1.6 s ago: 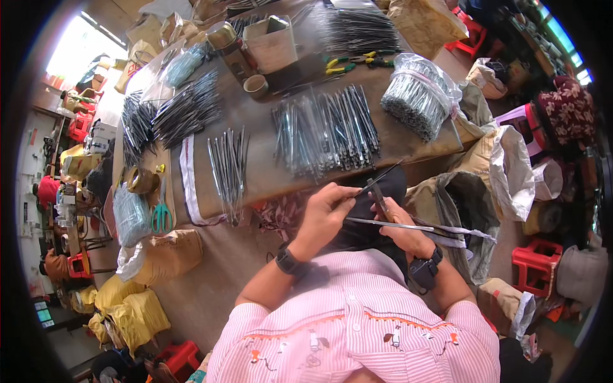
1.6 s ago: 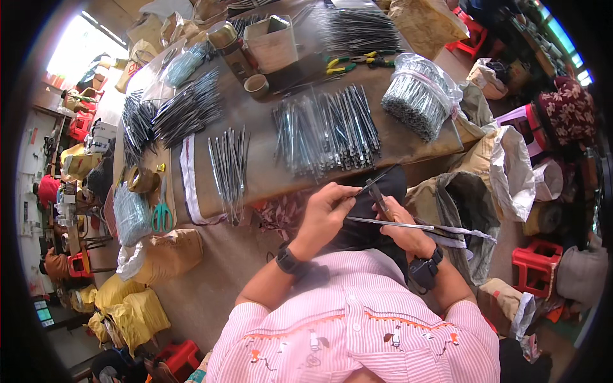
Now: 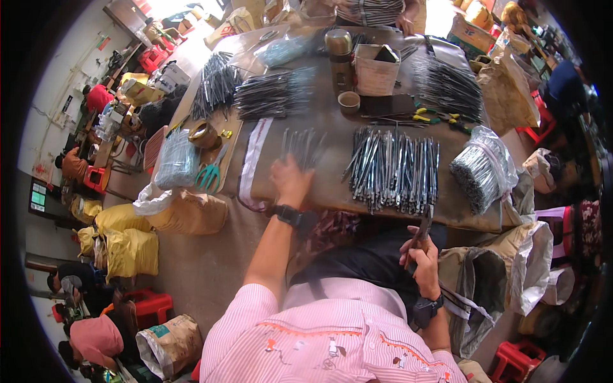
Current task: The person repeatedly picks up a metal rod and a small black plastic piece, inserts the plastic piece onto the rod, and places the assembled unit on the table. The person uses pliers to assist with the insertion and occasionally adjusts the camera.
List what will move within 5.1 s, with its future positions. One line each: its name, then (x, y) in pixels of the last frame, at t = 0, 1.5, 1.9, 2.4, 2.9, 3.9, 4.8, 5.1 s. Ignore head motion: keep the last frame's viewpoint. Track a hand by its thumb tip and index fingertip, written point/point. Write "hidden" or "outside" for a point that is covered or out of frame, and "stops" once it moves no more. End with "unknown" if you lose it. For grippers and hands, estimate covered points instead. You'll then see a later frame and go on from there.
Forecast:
brown-handled pliers: (424, 233) (482, 231) (488, 229) (467, 236) (454, 236) (452, 243) (443, 241) (440, 242)
flat metal rod: hidden (356, 168) (358, 169) (390, 202) (401, 212) (409, 218) (419, 245) (415, 236)
thin metal wire: hidden hidden (488, 221) (468, 226) (430, 235) (422, 241) stops
left hand: (311, 171)/(287, 154) (343, 198)/(345, 189) (344, 202)/(347, 191) (384, 232)/(387, 222) (404, 241)/(403, 231) (402, 254)/(410, 245) (413, 246)/(414, 255) (410, 248)/(407, 246)
right hand: (414, 251)/(409, 229) (473, 223)/(477, 223) (493, 219)/(491, 219) (460, 230)/(459, 229) (433, 233)/(436, 231) (441, 234)/(444, 232) (430, 238)/(432, 234) (425, 240)/(430, 236)

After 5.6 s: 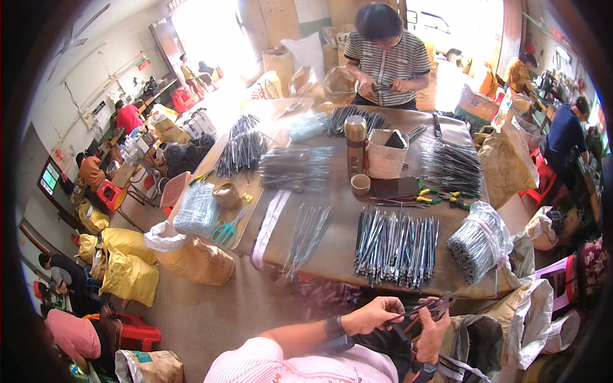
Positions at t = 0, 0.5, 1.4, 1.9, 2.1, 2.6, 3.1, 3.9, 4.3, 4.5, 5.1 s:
brown-handled pliers: (436, 309) (437, 300) (434, 302) (438, 314) (434, 321) (411, 324) (410, 324) (397, 306) (409, 305) stops
flat metal rod: (416, 308) (398, 300) (389, 295) (399, 307) (405, 323) (408, 334) (413, 333) (393, 287) (309, 234) hidden hidden
thin metal wire: (419, 305) (410, 314) (412, 309) (419, 302) (414, 305) (418, 304) (418, 304) (401, 281) hidden hidden hidden
left hand: (403, 317)/(401, 315) (404, 318)/(410, 309) (401, 315)/(409, 309) (399, 316)/(403, 311) (396, 316)/(401, 312) (397, 314)/(404, 309) (395, 317)/(400, 312) (368, 300)/(369, 289) (307, 250)/(304, 248) (304, 250)/(297, 248) (361, 252)/(355, 249)
right hand: (424, 306)/(430, 301) (432, 297)/(435, 292) (429, 297)/(428, 292) (444, 305)/(434, 305) (438, 324)/(431, 314) (404, 348)/(406, 319) (412, 339)/(412, 330) (396, 320)/(397, 312) (403, 323)/(400, 304) (407, 325)/(403, 306) (403, 327)/(397, 311)

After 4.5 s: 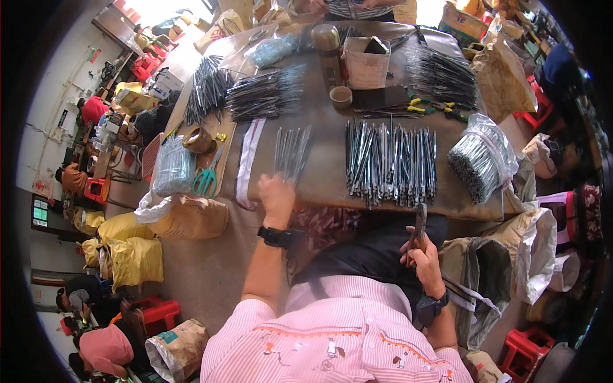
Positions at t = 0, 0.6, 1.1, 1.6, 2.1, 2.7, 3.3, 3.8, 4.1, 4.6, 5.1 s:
brown-handled pliers: (420, 230) (415, 231) (442, 233) (482, 240) (479, 225) (482, 213) (483, 231) (486, 224) (484, 229) (461, 233) (453, 232)
flat metal rod: hidden hidden hidden (358, 148) (355, 169) (363, 175) (357, 180) (367, 189) (376, 194) (402, 214) (396, 208)
thin metal wire: hidden hidden hidden hidden hidden hidden (482, 219) (481, 211) (484, 212) (439, 231) (437, 225)
left hand: (289, 179)/(282, 178) (353, 172)/(345, 169) (347, 172)/(350, 175) (351, 178)/(356, 171) (347, 201)/(349, 188) (352, 209)/(354, 199) (344, 214)/(348, 205) (356, 217)/(362, 209) (366, 224)/(372, 214) (401, 243)/(401, 236) (401, 239)/(401, 233)
right hand: (414, 252)/(407, 229) (410, 254)/(401, 235) (435, 251)/(430, 235) (487, 243)/(479, 234) (475, 216)/(471, 221) (475, 205)/(472, 209) (483, 224)/(479, 225) (485, 209)/(482, 209) (482, 216)/(481, 218) (439, 230)/(443, 227) (432, 229)/(436, 223)

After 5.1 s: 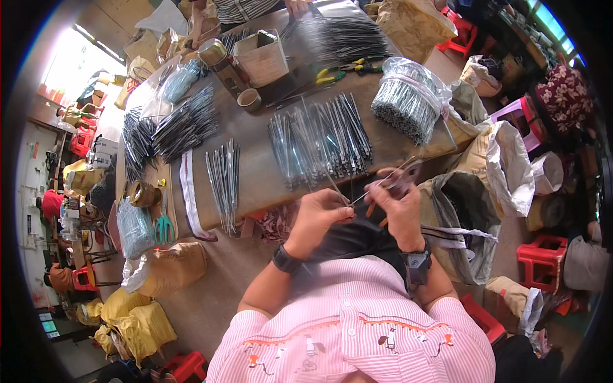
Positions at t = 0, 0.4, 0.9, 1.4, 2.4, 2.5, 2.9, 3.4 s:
brown-handled pliers: (399, 182) (399, 182) (394, 178) (395, 196) (375, 202) (375, 200) (363, 197) (350, 193)
flat metal rod: (332, 182) (353, 184) (347, 188) (371, 210) (385, 216) (386, 201) (317, 175) hidden
thin metal wire: (380, 182) (372, 197) (375, 182) (368, 179) (376, 174) (373, 174) (322, 166) hidden
left hand: (349, 210)/(348, 204) (357, 227)/(360, 216) (346, 196)/(354, 204) (350, 206)/(354, 195) (349, 203)/(354, 191) (345, 205)/(346, 190) (302, 196)/(300, 186) (254, 189)/(249, 187)
right hand: (375, 188)/(378, 181) (379, 187)/(376, 179) (370, 186)/(370, 184) (399, 194)/(379, 195) (383, 217)/(377, 205) (382, 217)/(375, 204) (370, 217)/(359, 191) (357, 211)/(358, 187)

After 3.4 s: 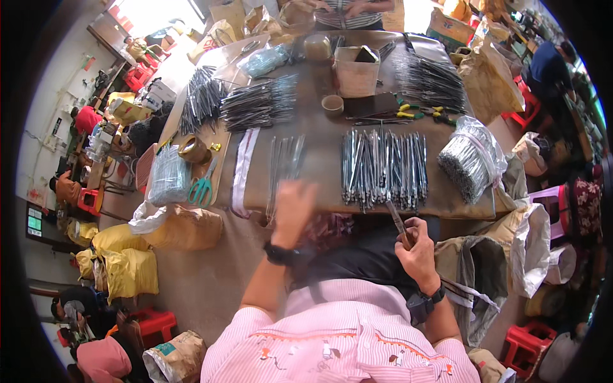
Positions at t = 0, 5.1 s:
brown-handled pliers: (399, 225) (351, 243)
left hand: (313, 189)/(308, 185) (359, 230)/(366, 245)

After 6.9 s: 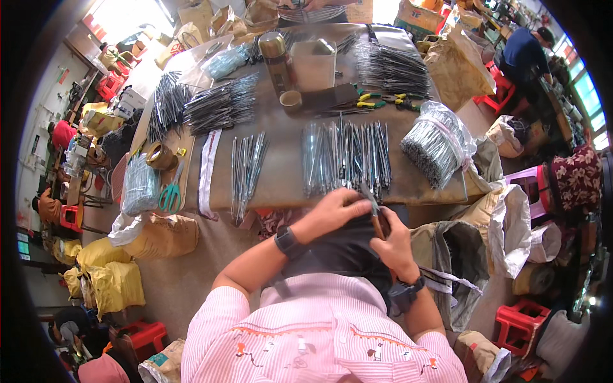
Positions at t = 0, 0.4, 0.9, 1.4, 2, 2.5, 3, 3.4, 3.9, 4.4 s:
brown-handled pliers: (375, 214) (416, 224) (408, 226) (445, 217) (452, 209) (455, 197) (427, 208) (414, 213) (421, 212) (399, 210)
flat metal rod: hidden hidden (347, 143) (304, 172) (295, 158) (317, 181) (358, 202) (355, 204) (347, 205) (371, 195)
thin metal wire: hidden hidden hidden hidden hidden (452, 192) (405, 211) (382, 217) (380, 218) (375, 221)
left hand: (366, 203)/(363, 203) (345, 158)/(336, 158) (339, 158)/(336, 157) (298, 192)/(304, 187) (291, 195)/(294, 188) (312, 207)/(315, 201) (351, 229)/(355, 222) (360, 231)/(360, 224) (355, 235)/(357, 225) (362, 238)/(367, 231)
right hand: (374, 239)/(380, 207) (405, 243)/(407, 225) (399, 244)/(401, 227) (443, 222)/(440, 211) (440, 201)/(443, 201) (456, 186)/(453, 185) (414, 205)/(415, 202) (391, 213)/(396, 211) (400, 208)/(403, 201) (381, 213)/(383, 208)

